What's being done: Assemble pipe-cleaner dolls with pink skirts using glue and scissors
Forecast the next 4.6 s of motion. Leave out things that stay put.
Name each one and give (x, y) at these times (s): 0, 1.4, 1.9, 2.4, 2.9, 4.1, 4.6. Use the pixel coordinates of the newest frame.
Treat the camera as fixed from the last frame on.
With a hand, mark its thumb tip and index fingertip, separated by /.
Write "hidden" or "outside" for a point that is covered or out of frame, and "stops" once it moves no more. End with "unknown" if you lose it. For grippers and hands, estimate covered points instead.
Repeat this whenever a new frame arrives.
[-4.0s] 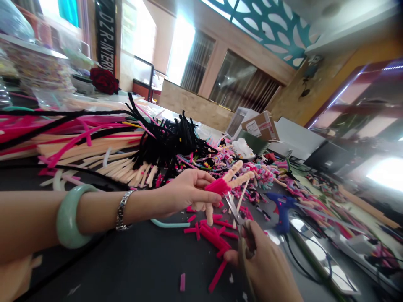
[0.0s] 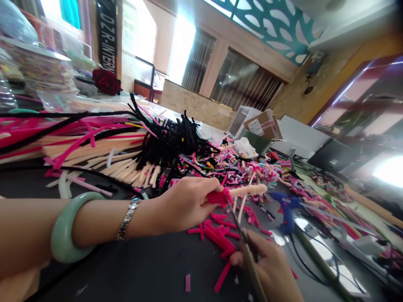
beige-handled scissors: (241, 234) (243, 227) (241, 224) (241, 224) (239, 224) (241, 225) (246, 225)
left hand: (218, 202)/(221, 196) (233, 200)/(221, 205) (225, 203)/(218, 200) (224, 207)/(217, 203) (222, 202)/(215, 196) (224, 203)/(215, 199) (227, 202)/(220, 197)
right hand: (229, 253)/(239, 259) (238, 238)/(248, 248) (238, 240)/(246, 244) (236, 235)/(245, 233) (231, 237)/(246, 245) (231, 240)/(244, 252) (234, 241)/(250, 244)

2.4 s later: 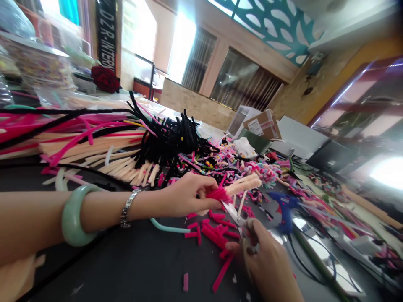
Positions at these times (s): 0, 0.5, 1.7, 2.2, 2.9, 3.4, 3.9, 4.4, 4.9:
peach pipe-cleaner doll with pink skirt: (218, 195) (215, 192) (217, 191) (223, 192) (222, 197) (221, 195) (220, 198) (225, 199) (225, 200)
right hand: (234, 235)/(243, 232) (229, 236)/(244, 245) (229, 239)/(242, 251) (232, 240)/(248, 243) (228, 243)/(245, 250) (233, 237)/(244, 250) (227, 238)/(238, 239) (223, 239)/(241, 245) (222, 244)/(238, 248)

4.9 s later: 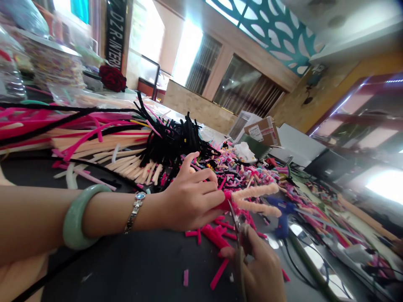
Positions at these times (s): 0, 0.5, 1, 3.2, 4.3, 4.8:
peach pipe-cleaner doll with pink skirt: (227, 200) (221, 198) (215, 191) (211, 185) (224, 231) (222, 232)
beige-handled scissors: (237, 232) (237, 231) (243, 223) (252, 227) stops
left hand: (224, 206)/(221, 200) (220, 202)/(215, 199) (217, 195)/(210, 194) (213, 192)/(207, 186) (222, 224)/(231, 224) (218, 225)/(234, 227)
right hand: (222, 243)/(236, 249) (231, 240)/(232, 244) (231, 238)/(237, 231) (308, 285)/(315, 287) (253, 236)/(245, 239) (236, 242)/(223, 236)

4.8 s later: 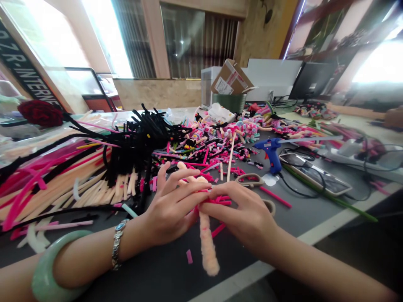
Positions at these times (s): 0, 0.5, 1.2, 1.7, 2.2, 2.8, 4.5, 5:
peach pipe-cleaner doll with pink skirt: (201, 206) (199, 200) (198, 195) (200, 197) (204, 189) (204, 189) (207, 204) (201, 186)
left hand: (199, 201)/(211, 195) (198, 194)/(208, 191) (198, 191)/(204, 186) (198, 192)/(206, 187) (199, 191)/(199, 164) (204, 196)/(206, 178) (207, 207)/(208, 197) (201, 194)/(202, 182)
right hand: (214, 209)/(203, 209) (222, 198)/(235, 216) (227, 194)/(222, 199) (221, 205)/(217, 192) (230, 187)/(233, 193) (236, 179)/(237, 186) (220, 211)/(218, 188) unknown

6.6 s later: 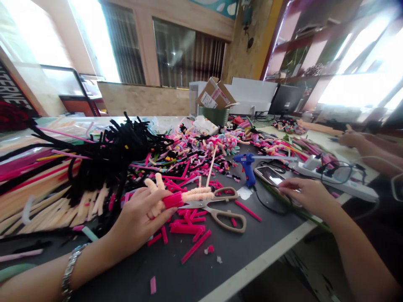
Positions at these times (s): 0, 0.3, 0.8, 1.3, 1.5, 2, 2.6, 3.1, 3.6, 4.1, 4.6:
right hand: (278, 187)/(280, 191) (285, 178)/(284, 185) (291, 177)/(281, 173) (294, 177)/(287, 185) (295, 177)/(288, 184) (300, 179)/(293, 188) (301, 177)/(299, 194) (298, 178)/(291, 187) (305, 172)/(302, 192) (299, 173)/(298, 191) (287, 174)/(282, 185)

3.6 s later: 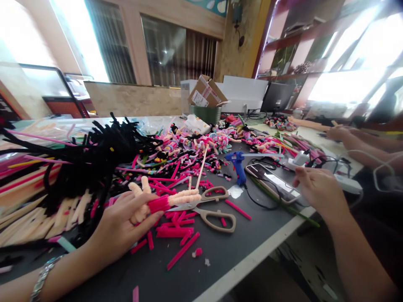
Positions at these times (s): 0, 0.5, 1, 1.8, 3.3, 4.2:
right hand: (293, 168)/(291, 188) (287, 170)/(287, 187) (277, 171)/(273, 182) (291, 167)/(291, 172) (286, 172)/(280, 181) (290, 171)/(289, 187)

